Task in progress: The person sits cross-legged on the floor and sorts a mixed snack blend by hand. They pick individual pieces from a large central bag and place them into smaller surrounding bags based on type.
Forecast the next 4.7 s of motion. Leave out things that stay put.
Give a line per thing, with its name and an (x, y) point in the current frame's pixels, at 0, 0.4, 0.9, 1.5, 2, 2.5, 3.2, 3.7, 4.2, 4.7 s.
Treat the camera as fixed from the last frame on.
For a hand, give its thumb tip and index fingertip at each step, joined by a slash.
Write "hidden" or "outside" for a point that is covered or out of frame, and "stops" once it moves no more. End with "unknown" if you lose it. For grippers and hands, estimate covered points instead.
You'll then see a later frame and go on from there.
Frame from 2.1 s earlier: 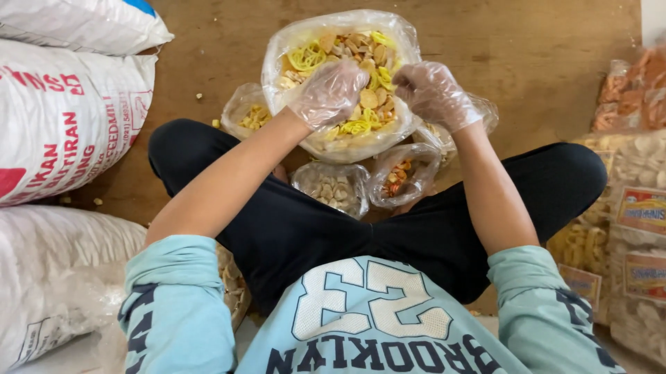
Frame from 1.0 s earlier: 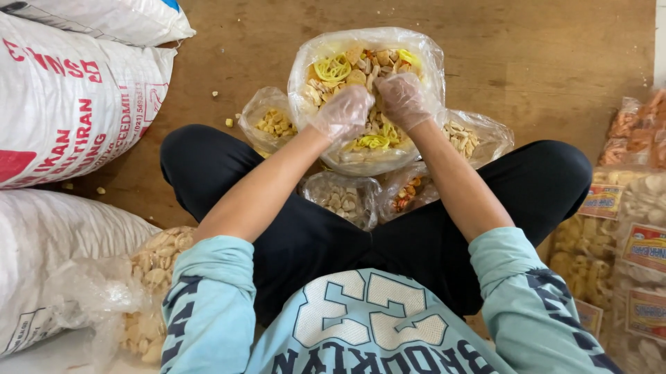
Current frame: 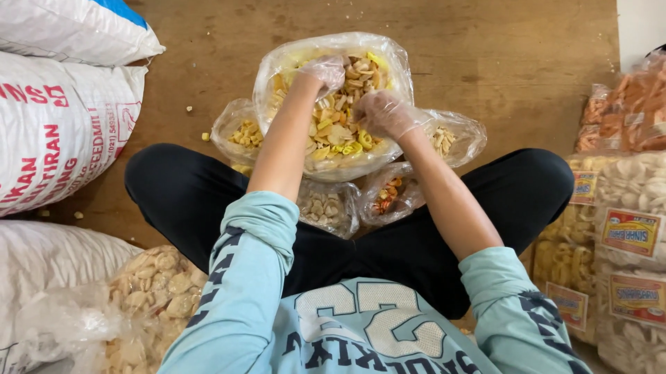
orange-red snack piece: hidden hidden hidden hidden hidden (350, 71) (375, 88) (420, 166) hidden hidden
left hand: (349, 83)/(349, 89) (329, 103)/(341, 102) (326, 100)/(338, 103) (342, 72)/(340, 78) (321, 64)/(328, 62) (350, 76)/(344, 84) (374, 93)/(368, 92) (409, 171)/(403, 166) (423, 193)/(412, 190) (418, 186)/(407, 184)
right hand: (360, 124)/(357, 124) (377, 96)/(375, 94) (373, 85)/(368, 93) (371, 83)/(364, 88) (374, 84)/(368, 88) (374, 83)/(372, 85) (375, 92)/(379, 89) (421, 176)/(424, 171) (417, 196)/(420, 185) (420, 187)/(421, 177)

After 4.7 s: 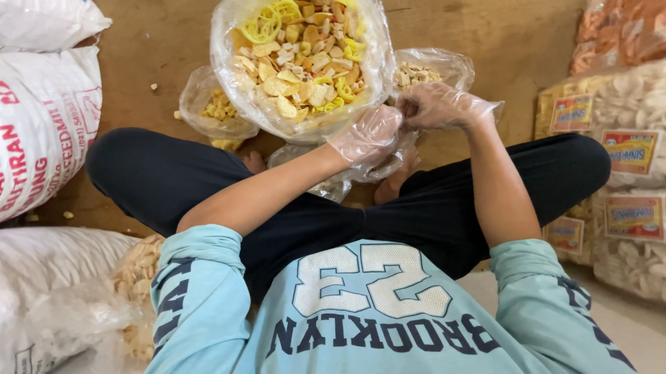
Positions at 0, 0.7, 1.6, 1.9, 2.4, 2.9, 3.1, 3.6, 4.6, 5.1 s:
left hand: (399, 134)/(388, 134) (290, 64)/(297, 64) (285, 46)/(280, 63) (290, 50)/(290, 64) (291, 42)/(294, 58) (295, 41)/(290, 49) (300, 41)/(292, 48) (330, 49)/(324, 67) (404, 142)/(392, 144) (403, 143)/(392, 144)
right hand: (402, 135)/(402, 123) (326, 37)/(326, 47) (319, 25)/(329, 32) (328, 31)/(343, 35) (331, 26)/(322, 28) (318, 33)/(315, 36) (318, 32)/(314, 35) (329, 42)/(325, 44) (411, 139)/(409, 131) (408, 146)/(404, 139)

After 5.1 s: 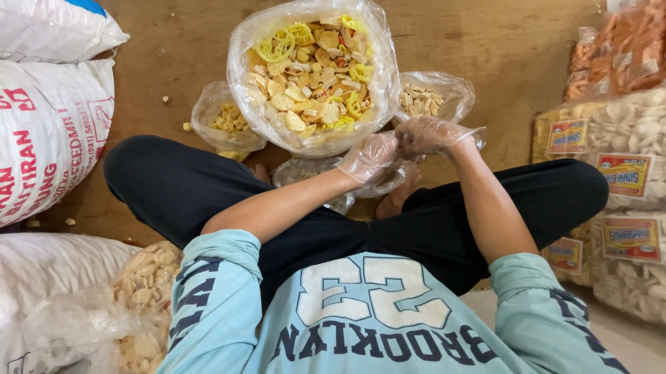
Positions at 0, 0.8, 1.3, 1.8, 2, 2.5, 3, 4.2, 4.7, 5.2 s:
left hand: (400, 158)/(389, 159) (313, 90)/(326, 87) (296, 94)/(306, 97) (298, 88)/(305, 88) (303, 89)/(305, 90) (295, 101)/(305, 93) (291, 102)/(309, 79) (313, 93)/(314, 111) (296, 89)/(306, 82) (279, 75)/(291, 58)
right hand: (405, 160)/(401, 154) (338, 88)/(334, 92) (317, 88)/(312, 87) (318, 90)/(326, 86) (317, 93)/(330, 91) (314, 91)/(323, 96) (321, 91)/(331, 93) (329, 103)/(327, 99) (325, 93)/(328, 98) (330, 66)/(338, 73)

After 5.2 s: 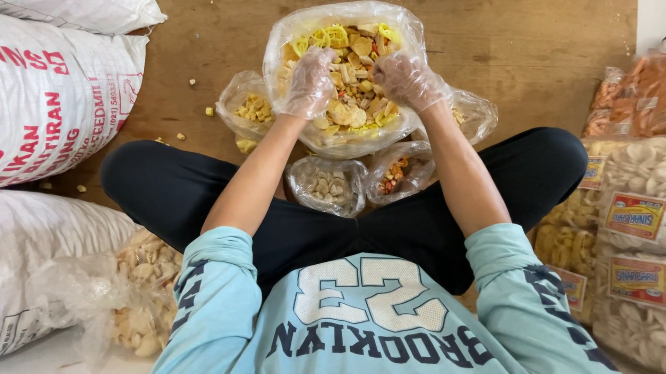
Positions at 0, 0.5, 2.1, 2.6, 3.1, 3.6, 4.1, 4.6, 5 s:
left hand: (322, 74)/(336, 59) (339, 83)/(336, 56) (455, 155)/(445, 158) (431, 186)/(426, 182) (431, 181)/(423, 183) (432, 155)/(421, 159) (335, 117)/(336, 118) (326, 111)/(329, 112) (334, 91)/(337, 85)
right hand: (373, 72)/(380, 79) (369, 78)/(373, 86) (439, 158)/(445, 150) (429, 189)/(424, 172) (424, 183)/(420, 173) (421, 144)/(414, 131) (373, 80)/(370, 84) (386, 78)/(388, 73) (367, 77)/(367, 80)

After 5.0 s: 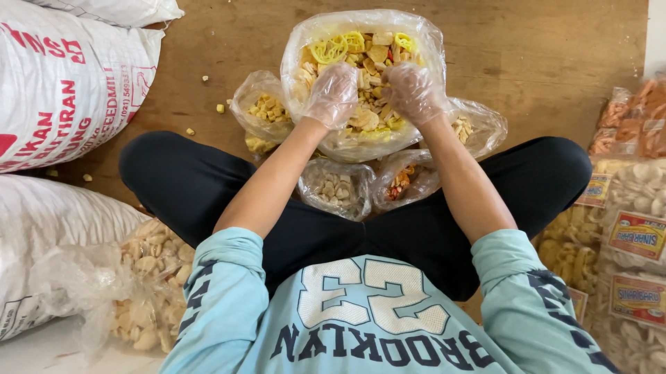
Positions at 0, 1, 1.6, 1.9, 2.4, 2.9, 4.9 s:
small yellow snack piece: hidden hidden (382, 64) (381, 68) (353, 72) (253, 86) hidden
left hand: (350, 97)/(353, 91) (350, 54)/(358, 58) (376, 65)/(371, 78) (367, 71)/(372, 75) (343, 81)/(351, 65) (236, 74)/(234, 73) (318, 83)/(322, 81)
right hand: (383, 85)/(383, 87) (395, 91)/(405, 98) (387, 84)/(389, 87) (379, 72)/(379, 73) (346, 76)/(346, 83) (247, 91)/(249, 84) (379, 92)/(373, 91)

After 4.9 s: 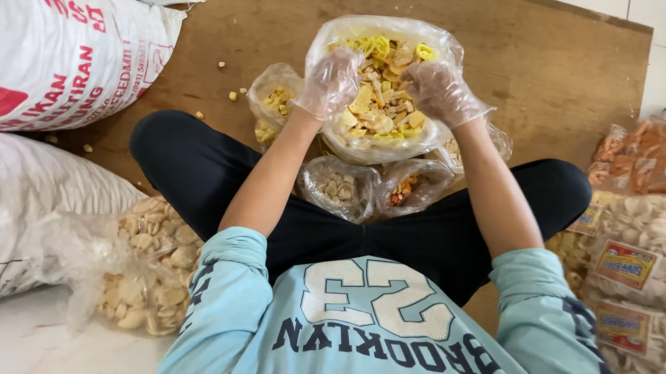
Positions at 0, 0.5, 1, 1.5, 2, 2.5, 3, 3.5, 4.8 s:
small yellow snack piece: hidden hidden hidden hidden hidden (400, 72) (389, 66) (325, 67) hidden
left hand: (348, 65)/(353, 63) (376, 111)/(377, 106) (385, 97)/(399, 82) (391, 89)/(387, 93) (384, 95)/(383, 95) (392, 78)/(397, 76) (376, 75)/(382, 74) (329, 77)/(328, 65) (256, 60)/(258, 70)
right hand: (406, 80)/(400, 79) (407, 88)/(400, 92) (415, 87)/(392, 66) (402, 99)/(404, 94) (403, 100)/(400, 95) (390, 80)/(397, 77) (386, 73)/(389, 69) (325, 76)/(331, 69) (264, 69)/(260, 76)

